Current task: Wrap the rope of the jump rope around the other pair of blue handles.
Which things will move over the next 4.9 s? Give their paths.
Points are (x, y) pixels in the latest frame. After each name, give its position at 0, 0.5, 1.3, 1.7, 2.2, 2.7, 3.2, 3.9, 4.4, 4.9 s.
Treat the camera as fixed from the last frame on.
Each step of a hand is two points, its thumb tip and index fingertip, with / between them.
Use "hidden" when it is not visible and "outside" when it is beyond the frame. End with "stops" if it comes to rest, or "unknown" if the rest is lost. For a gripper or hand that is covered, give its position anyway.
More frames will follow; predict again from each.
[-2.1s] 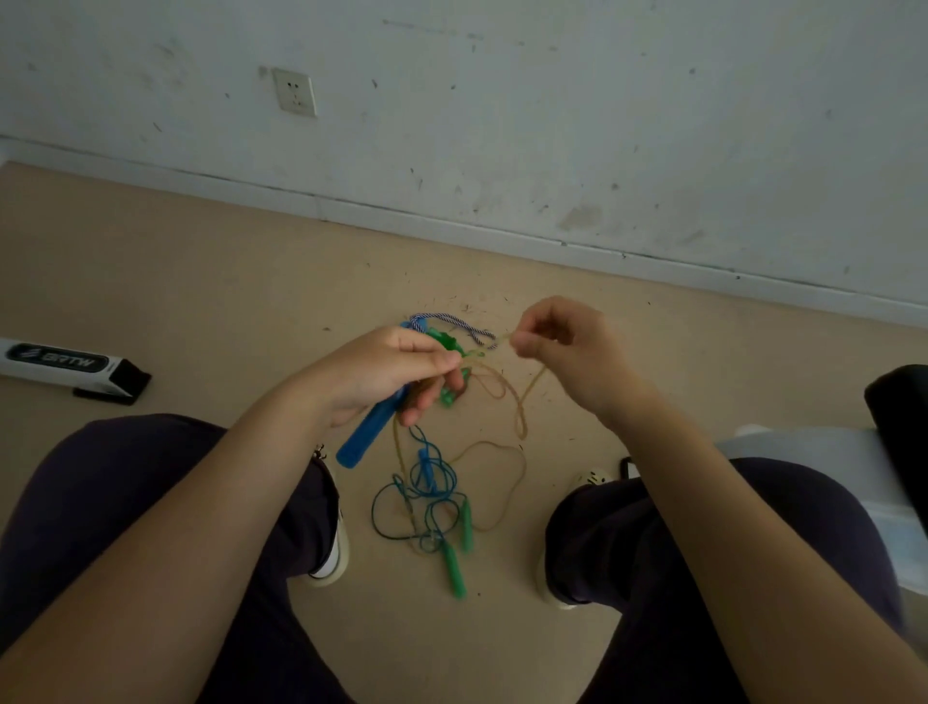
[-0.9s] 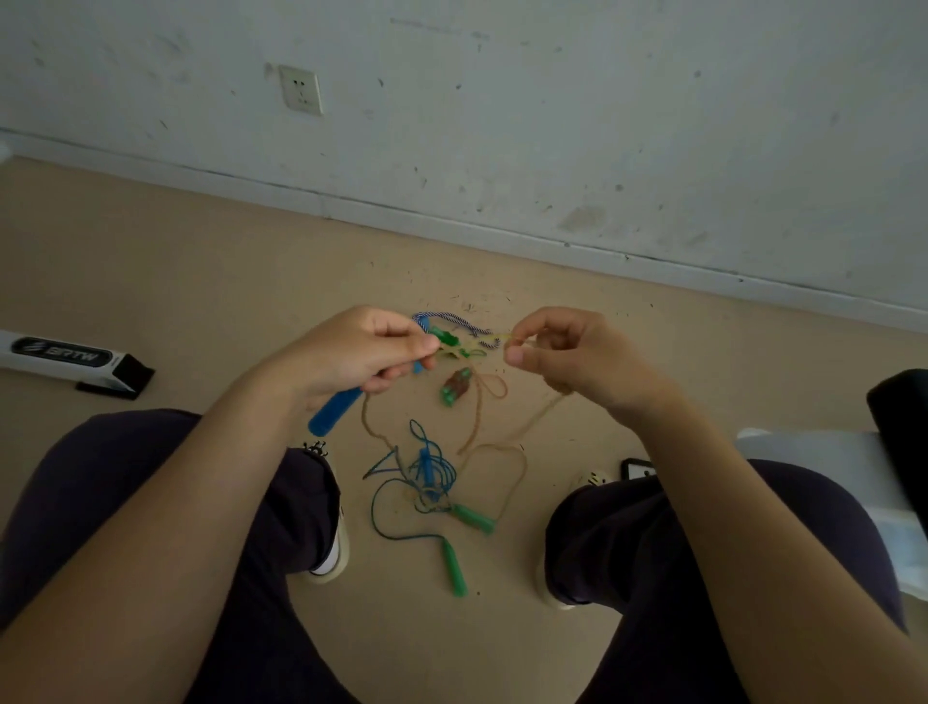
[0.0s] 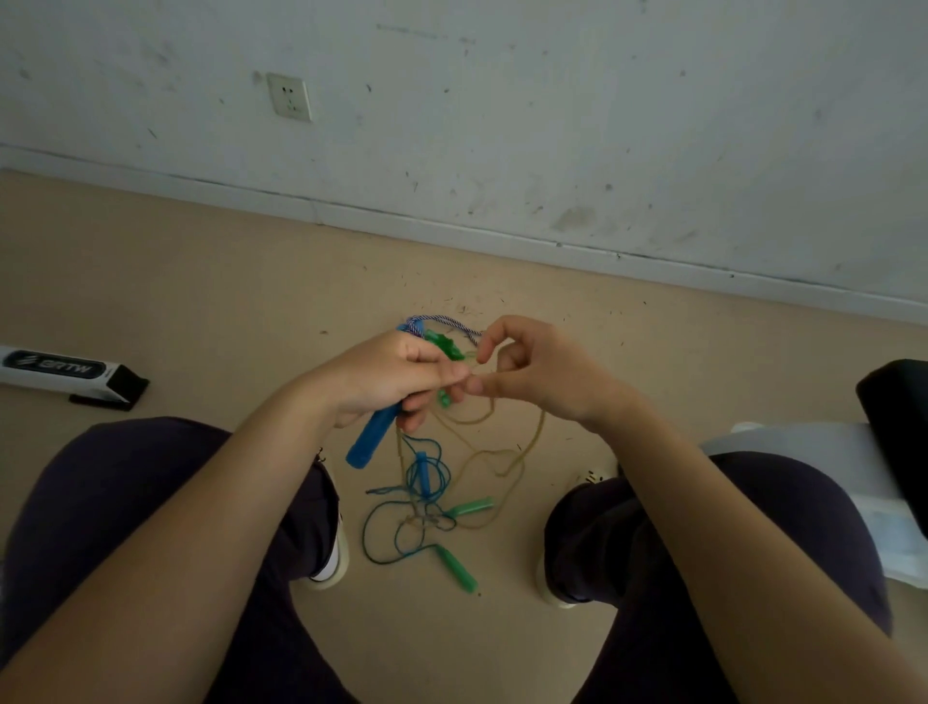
jump rope with blue handles and yellow cord: (373, 434) (370, 433) (370, 426) (351, 416) (369, 418) (355, 429) (386, 412) (357, 432) (361, 425) (374, 440)
left hand: (465, 365)/(460, 395) (477, 362)/(477, 393) (456, 354)/(445, 387) (440, 359)/(435, 384) (441, 365)/(443, 388) (461, 357)/(461, 384) (443, 362)/(447, 382) (456, 374)/(458, 393) (440, 394)/(445, 404) (462, 387)/(465, 387)
right hand: (469, 385)/(484, 363) (467, 387)/(477, 328) (494, 368)/(502, 346) (508, 344)/(529, 336) (524, 323)/(528, 323) (475, 377)/(488, 361) (498, 348)/(506, 348) (477, 381)/(481, 359) (510, 340)/(503, 351) (470, 381)/(481, 366)

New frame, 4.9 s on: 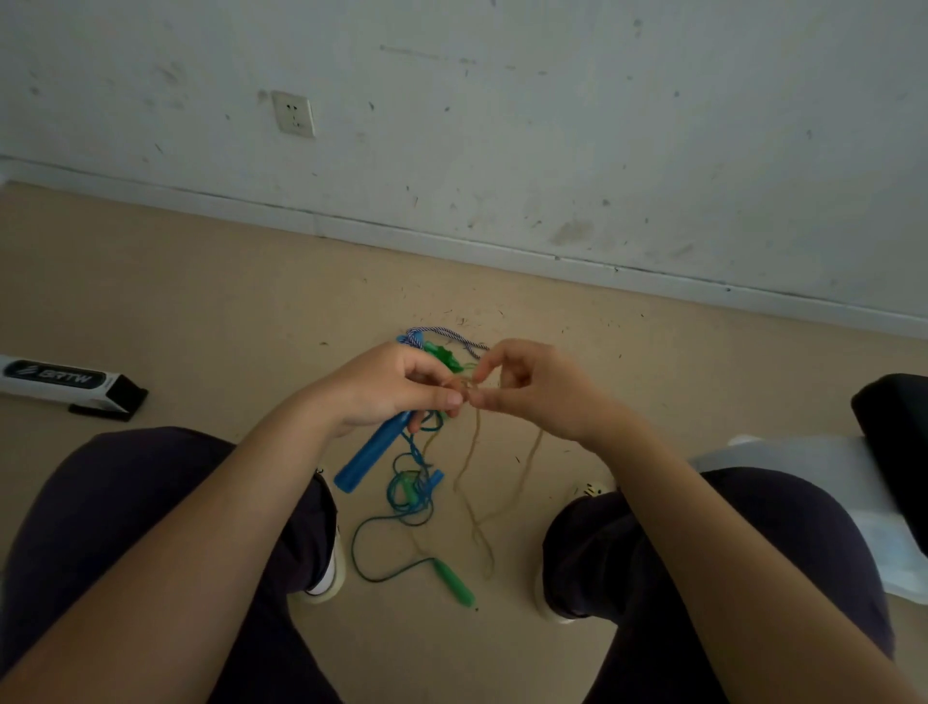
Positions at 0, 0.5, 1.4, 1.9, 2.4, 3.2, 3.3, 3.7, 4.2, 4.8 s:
jump rope with blue handles and yellow cord: (371, 451) (372, 441) (357, 442) (341, 419) (353, 420) (389, 442) (384, 428) (383, 442) (381, 430) (375, 426)
left hand: (459, 399)/(462, 399) (459, 367)/(466, 371) (451, 375)/(457, 388) (427, 356)/(432, 374) (434, 352)/(438, 374) (466, 374)/(472, 389) (454, 356)/(464, 375) (466, 380)/(470, 395) (456, 369)/(459, 387) (455, 362)/(457, 379)
right hand: (467, 394)/(478, 379) (484, 395)/(484, 379) (514, 350)/(509, 338) (522, 342)/(527, 332) (520, 337)/(527, 330) (468, 387)/(479, 369) (496, 353)/(506, 347) (465, 400)/(470, 372) (476, 377)/(490, 368) (490, 356)/(499, 350)

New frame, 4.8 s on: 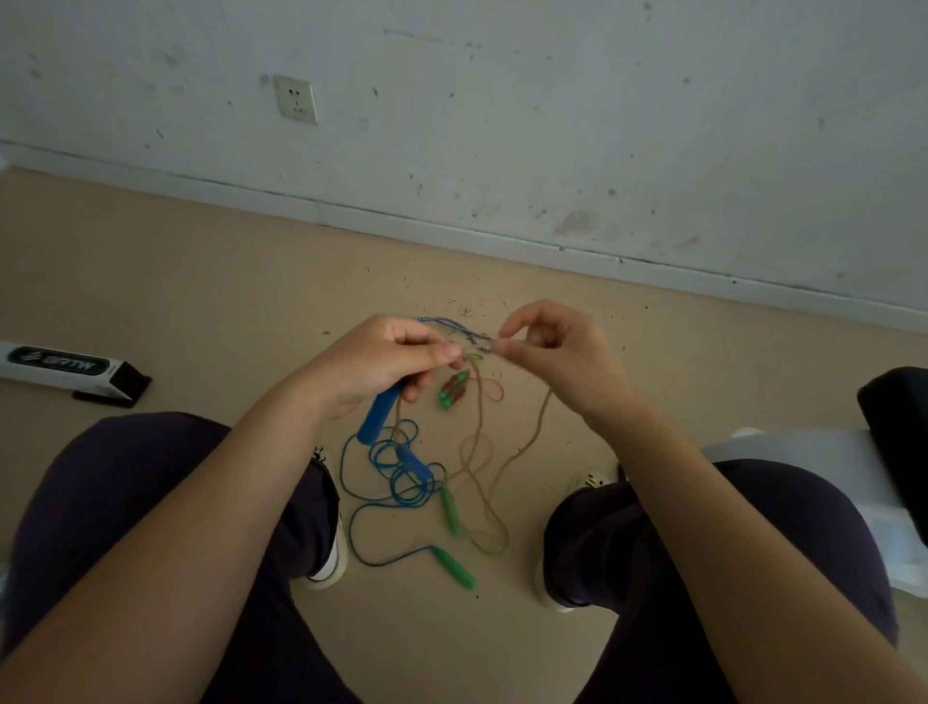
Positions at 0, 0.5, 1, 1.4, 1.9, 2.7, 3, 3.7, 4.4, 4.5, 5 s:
jump rope with blue handles and yellow cord: (378, 414) (371, 416) (410, 414) (403, 432) (437, 373) (411, 289) (425, 334) (486, 414) (471, 384) (471, 382) (471, 336)
left hand: (458, 350)/(461, 367) (455, 352)/(462, 370) (461, 358)/(472, 373) (470, 393)/(480, 383) (459, 397)/(453, 390) (425, 298)/(429, 317) (447, 368)/(435, 353) (507, 397)/(495, 421) (489, 359)/(485, 379) (487, 365)/(482, 383) (476, 352)/(472, 341)
right hand: (494, 345)/(504, 338) (515, 325)/(523, 328) (493, 349)/(500, 350) (483, 355)/(489, 348) (516, 347)/(518, 350) (524, 322)/(537, 314) (487, 373)/(488, 368) (474, 366)/(484, 361) (482, 341)/(486, 355) (483, 339)/(493, 353) (472, 344)/(466, 370)

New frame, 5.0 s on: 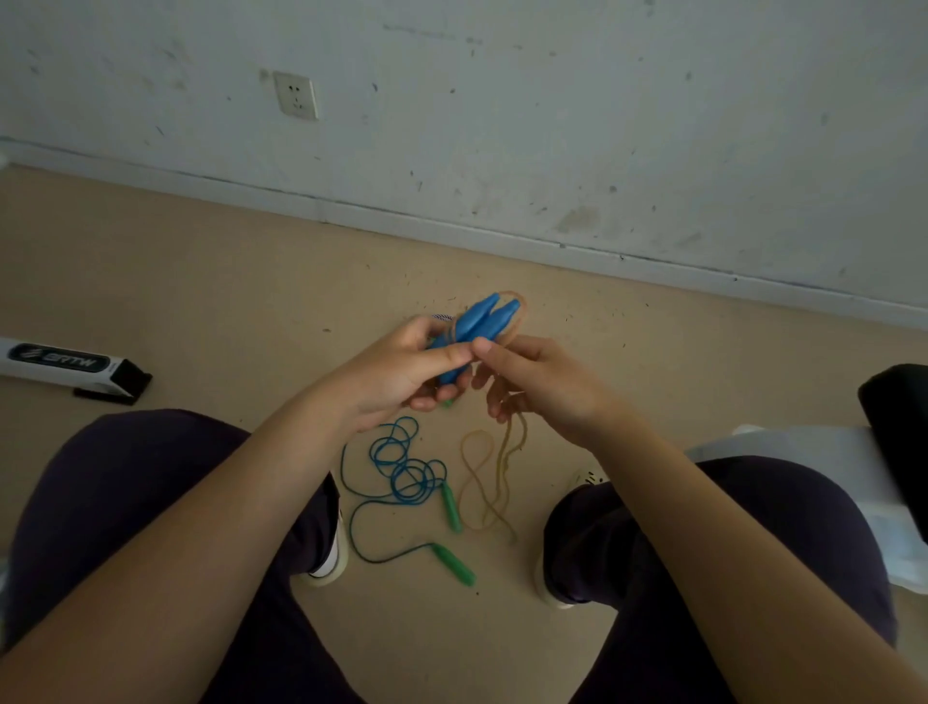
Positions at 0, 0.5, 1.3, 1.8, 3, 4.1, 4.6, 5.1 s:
jump rope with blue handles and yellow cord: (471, 332) (462, 324) (465, 342) (480, 382) (481, 382) (475, 336) (473, 351) (469, 324)
left hand: (476, 348)/(472, 338) (468, 336)/(470, 312) (460, 358)/(470, 338) (479, 396)/(490, 387) (487, 391)/(491, 361) (485, 342)/(475, 324) (485, 365)/(488, 399) (479, 333)/(469, 370)
right hand: (473, 340)/(466, 367) (481, 335)/(468, 348) (504, 328)/(500, 342) (480, 341)/(482, 356) (477, 342)/(493, 356) (494, 316)/(477, 347) (485, 322)/(479, 371) (483, 342)/(475, 343)

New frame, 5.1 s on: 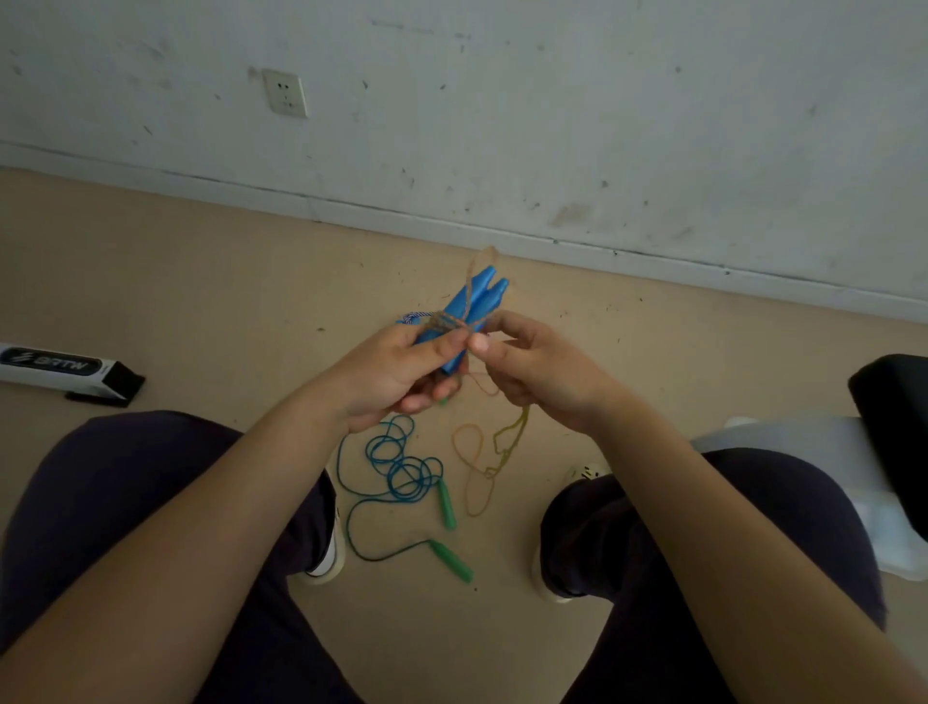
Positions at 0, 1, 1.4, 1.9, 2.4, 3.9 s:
jump rope with blue handles and yellow cord: (460, 321) (427, 306) (463, 389) (471, 421) (464, 368) (472, 382)
left hand: (470, 330)/(461, 367) (431, 308)/(429, 347) (468, 397)/(438, 423) (476, 435)/(437, 451) (479, 381)/(449, 411) (481, 402)/(459, 422)
right hand: (474, 338)/(466, 340) (482, 347)/(488, 377) (462, 364)/(473, 375) (449, 398)/(486, 377) (469, 329)/(469, 354) (480, 335)/(479, 352)

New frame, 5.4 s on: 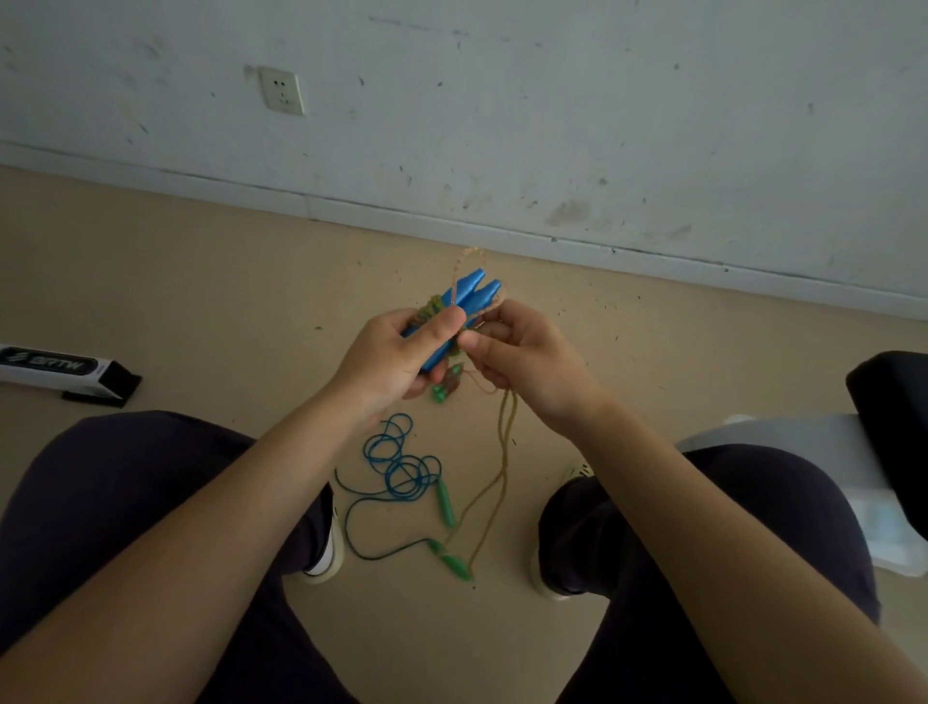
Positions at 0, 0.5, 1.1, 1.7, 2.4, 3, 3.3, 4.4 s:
jump rope with blue handles and yellow cord: (445, 312) (445, 306) (426, 325) (446, 397) (448, 389) (439, 329) (442, 336) (453, 396)
left hand: (468, 298)/(454, 338) (457, 324)/(459, 316) (441, 340)/(442, 340) (444, 416)/(453, 403) (476, 409)/(476, 392) (450, 316)/(448, 299) (454, 318)/(459, 310) (472, 412)/(482, 387)
right hand: (461, 338)/(465, 329) (464, 321)/(464, 358) (466, 351)/(470, 372) (452, 384)/(475, 372) (456, 388)/(495, 344) (466, 336)/(451, 333) (469, 348)/(458, 369) (465, 378)/(476, 368)

